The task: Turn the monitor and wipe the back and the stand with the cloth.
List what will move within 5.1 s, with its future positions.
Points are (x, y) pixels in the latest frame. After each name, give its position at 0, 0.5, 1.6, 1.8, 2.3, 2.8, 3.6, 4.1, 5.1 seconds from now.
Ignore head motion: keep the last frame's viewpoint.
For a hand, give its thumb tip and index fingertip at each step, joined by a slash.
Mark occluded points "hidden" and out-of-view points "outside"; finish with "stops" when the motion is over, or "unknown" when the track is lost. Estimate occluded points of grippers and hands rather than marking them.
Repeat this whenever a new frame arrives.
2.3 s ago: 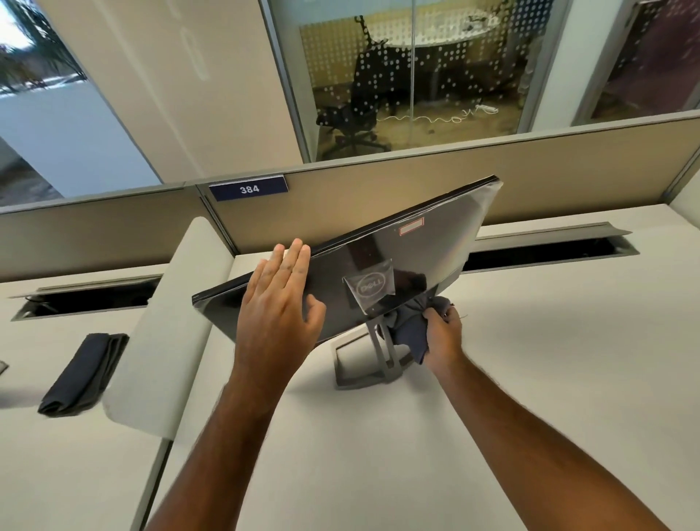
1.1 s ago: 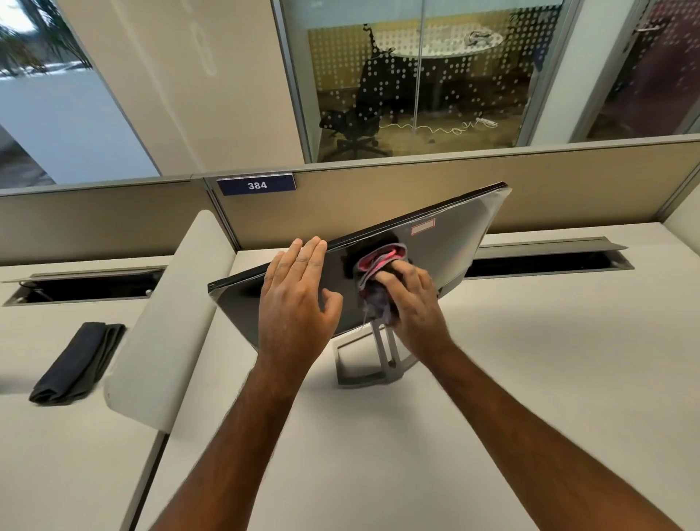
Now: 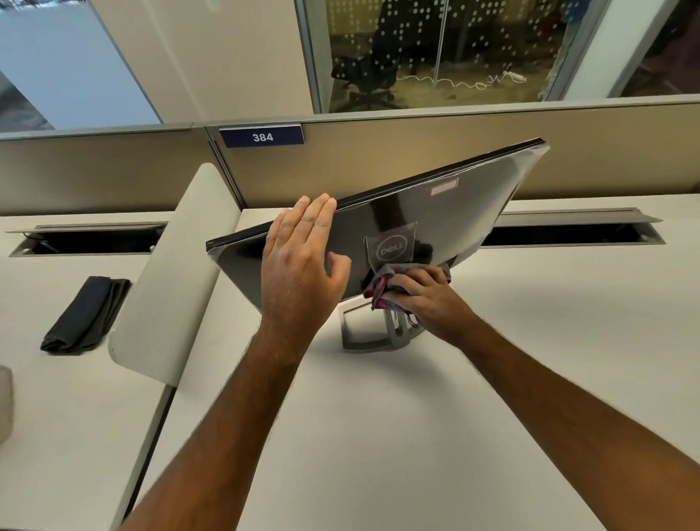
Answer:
grey cloth with pink trim: (396, 285) (385, 300) (452, 210) (390, 224) (364, 230) (367, 223) (306, 239) (288, 243) (271, 253)
left hand: (328, 247)/(322, 198) (328, 249)/(323, 200) (332, 245)/(322, 198) (330, 245)/(322, 197) (332, 248)/(322, 198) (281, 258)/(272, 212) (255, 270)/(239, 222) (240, 277)/(220, 232) (205, 286)/(204, 239)
right hand: (408, 315)/(386, 292) (400, 332)/(370, 305) (434, 225)/(440, 202) (391, 251)/(389, 224) (363, 261)/(358, 233) (369, 254)/(362, 219) (323, 266)/(306, 238) (306, 272)/(285, 239) (288, 278)/(267, 255)

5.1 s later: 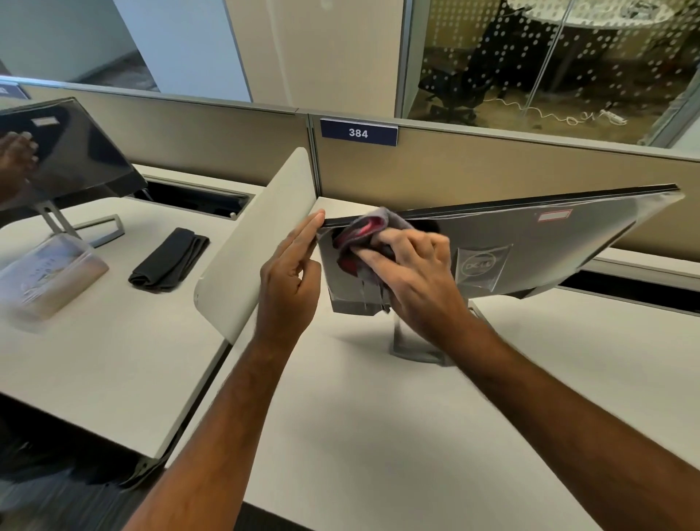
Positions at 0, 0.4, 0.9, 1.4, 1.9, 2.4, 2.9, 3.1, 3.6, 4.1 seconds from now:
grey cloth with pink trim: (367, 243) (353, 269) (346, 269) (347, 267) (379, 249) (342, 265) (348, 279) (350, 290) stops
right hand: (377, 270)/(364, 244) (364, 292)/(340, 268) (351, 298)/(330, 271) (347, 292)/(327, 265) (377, 269)/(371, 248) (353, 284)/(334, 260) (352, 304)/(335, 275) (351, 323)/(330, 291) (352, 321)/(330, 290) (354, 320)/(334, 286)

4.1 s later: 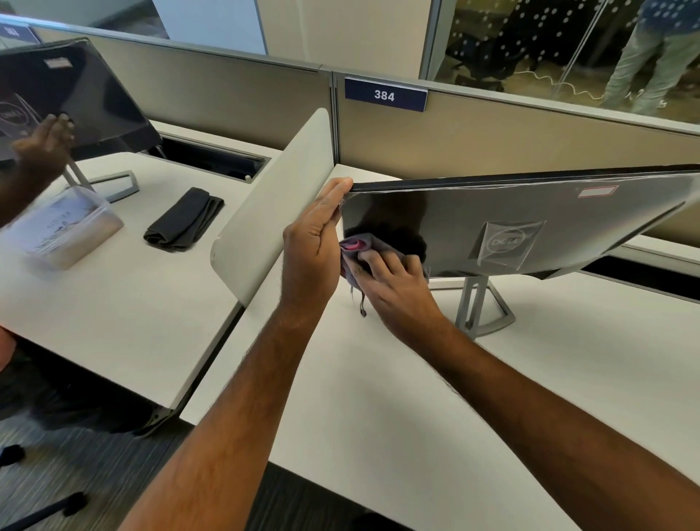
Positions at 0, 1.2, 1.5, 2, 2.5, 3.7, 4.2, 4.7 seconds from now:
grey cloth with pink trim: (370, 256) (398, 269) (397, 253) (387, 233) (409, 276) (413, 281) (429, 241) (472, 257)
left hand: (331, 208)/(341, 185) (328, 213)/(339, 183) (325, 215)/(337, 184) (325, 215)/(338, 185) (325, 215)/(339, 183) (320, 211)/(338, 182) (318, 213)/(336, 183) (317, 216)/(338, 184)
right hand: (373, 289)/(355, 252) (413, 280)/(392, 256) (407, 265)/(389, 244) (385, 253)/(372, 226) (421, 293)/(398, 269) (428, 303)/(403, 276) (435, 269)/(423, 242) (466, 276)/(470, 252)

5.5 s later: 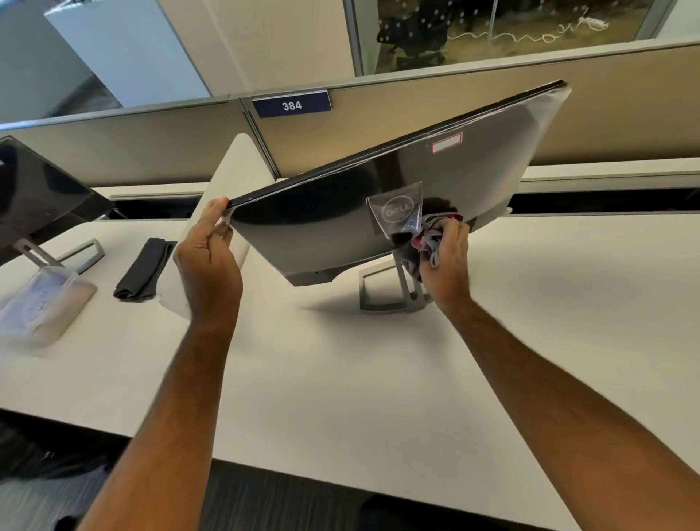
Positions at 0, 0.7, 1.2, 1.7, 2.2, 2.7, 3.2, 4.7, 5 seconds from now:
grey cloth with pink trim: (431, 239) (353, 282) (337, 314) (322, 292) (312, 298) (260, 312) (267, 315) (427, 273) (433, 270)
left hand: (212, 238)/(222, 202) (213, 240)/(225, 207) (208, 235)/(223, 210) (209, 237)/(222, 210) (210, 239)/(224, 212) (208, 244)/(221, 214) (207, 239)/(220, 210) (360, 332)/(345, 309) (366, 334)/(346, 308)
right hand: (419, 254)/(436, 230) (362, 274)/(375, 260) (343, 308)/(348, 291) (334, 287)/(349, 263) (330, 297)/(341, 281) (263, 302)/(265, 294) (277, 304)/(274, 290) (434, 287)/(427, 262) (430, 272)/(426, 257)

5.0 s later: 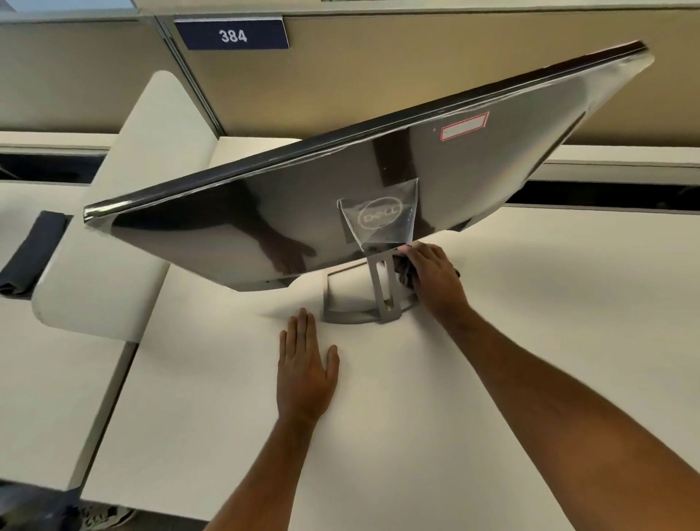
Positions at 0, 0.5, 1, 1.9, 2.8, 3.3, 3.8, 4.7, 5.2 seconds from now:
grey cloth with pink trim: (411, 269) (379, 270) (419, 287) (412, 324) (390, 305) (372, 331) (320, 299) (395, 344) (612, 137)
left hand: (330, 347)/(307, 315) (329, 346)/(305, 315) (329, 345)/(305, 315) (330, 346)/(305, 315) (330, 345)/(305, 314) (331, 346)/(305, 315) (332, 343)/(306, 314) (327, 355)/(304, 320) (366, 292)/(363, 245)
right hand: (408, 272)/(404, 252) (386, 278)/(382, 265) (427, 301)/(424, 275) (422, 319)/(405, 309) (390, 325)/(382, 293) (373, 346)/(365, 318) (321, 320)/(318, 286) (402, 349)/(387, 325) (614, 160)/(650, 85)

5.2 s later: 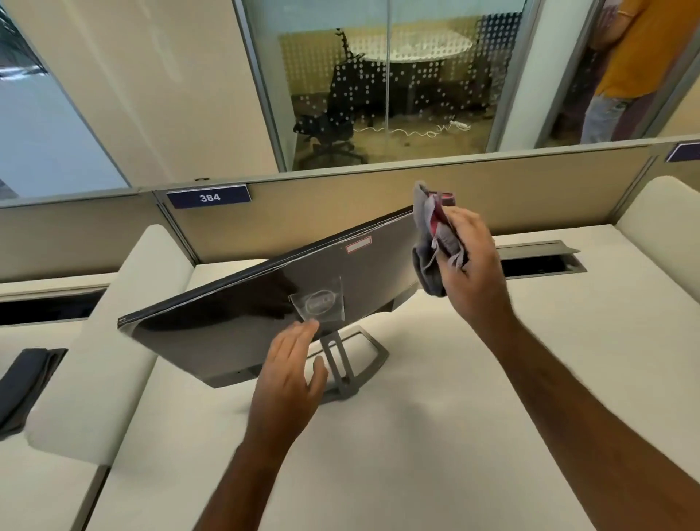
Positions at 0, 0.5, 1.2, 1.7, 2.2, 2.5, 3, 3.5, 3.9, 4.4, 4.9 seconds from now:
grey cloth with pink trim: (435, 239) (449, 208) (434, 263) (422, 295) (381, 335) (375, 359) (372, 355) (256, 383) (60, 354) (114, 317) (165, 362)
left hand: (319, 357)/(312, 322) (356, 274)/(341, 227) (356, 267)/(339, 226) (356, 266)/(340, 225) (356, 271)/(341, 228) (359, 273)/(345, 229) (341, 338)/(318, 298) (250, 390)/(246, 378) (75, 364)/(45, 351) (126, 338)/(107, 320) (167, 373)/(175, 375)
right hand: (441, 250)/(442, 214) (439, 202)/(443, 191) (426, 260)/(425, 256) (416, 294)/(414, 291) (381, 319)/(376, 318) (368, 349)/(363, 348) (375, 357)/(363, 337) (265, 382)/(266, 354) (265, 313)/(257, 259) (269, 308)/(260, 257) (272, 301)/(263, 257)

